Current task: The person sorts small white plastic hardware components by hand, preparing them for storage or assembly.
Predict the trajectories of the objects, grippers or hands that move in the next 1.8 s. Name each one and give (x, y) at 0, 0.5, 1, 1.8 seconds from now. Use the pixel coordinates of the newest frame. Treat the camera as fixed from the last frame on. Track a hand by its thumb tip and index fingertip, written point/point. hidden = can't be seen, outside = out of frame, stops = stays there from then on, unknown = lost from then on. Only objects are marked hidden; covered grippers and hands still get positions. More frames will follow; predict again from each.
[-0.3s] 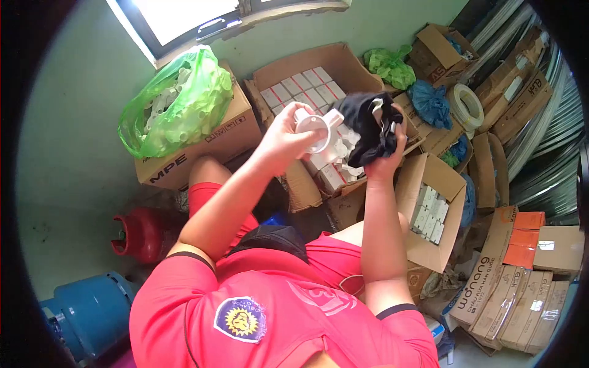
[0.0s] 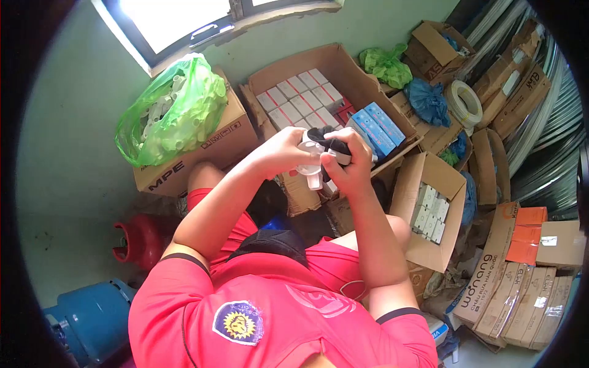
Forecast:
white round plastic junction box: (312, 162) (340, 133) (311, 162) (333, 148)
black cloth: (329, 143) (345, 159) (329, 131) (329, 156)
left hand: (318, 154)/(312, 152) (346, 144)/(342, 109) (321, 131)/(322, 147) (336, 160)/(339, 144)
right hand: (322, 152)/(333, 137) (359, 124)/(348, 122) (323, 149)/(328, 133) (336, 128)/(328, 131)

